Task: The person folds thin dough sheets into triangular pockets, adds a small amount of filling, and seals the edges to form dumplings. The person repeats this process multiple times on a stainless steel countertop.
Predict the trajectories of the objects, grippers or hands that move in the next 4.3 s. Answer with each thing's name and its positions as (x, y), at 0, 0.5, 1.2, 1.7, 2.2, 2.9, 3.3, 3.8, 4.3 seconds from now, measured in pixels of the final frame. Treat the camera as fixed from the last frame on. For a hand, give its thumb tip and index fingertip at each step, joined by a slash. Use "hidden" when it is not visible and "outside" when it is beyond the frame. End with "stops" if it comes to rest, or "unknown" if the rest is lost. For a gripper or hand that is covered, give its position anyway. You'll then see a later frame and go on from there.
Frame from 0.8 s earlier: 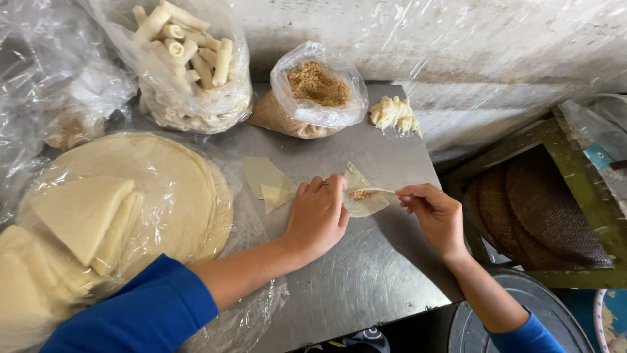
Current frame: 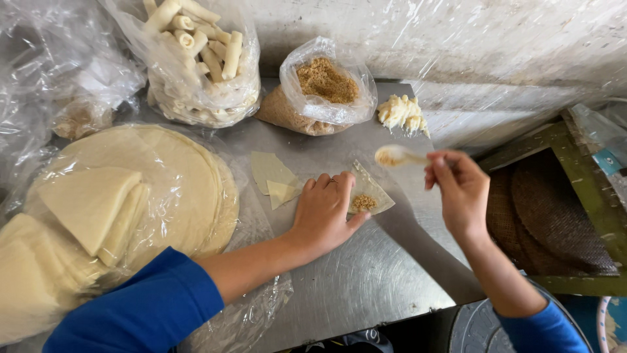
white plastic spoon: (402, 157) (324, 94) stops
small dough sheet scrap: (282, 193) (282, 193) (278, 193) (278, 193) (318, 173) (373, 206) (369, 205) (368, 202) hidden
left hand: (364, 215)/(350, 187) (359, 212)/(355, 192) (352, 209)/(350, 200) (351, 210)/(351, 204) (344, 211)/(351, 191) (356, 205)/(354, 186) (355, 209)/(355, 186) (352, 207)/(355, 188) (355, 216)/(362, 195)
right hand: (439, 163)/(431, 158) (353, 112)/(353, 88) (268, 181)/(269, 181) (267, 182)/(270, 179) (340, 166)/(339, 158) (374, 193)/(367, 191) (362, 193)/(360, 185) (387, 202)/(396, 195) (385, 197)/(397, 182)

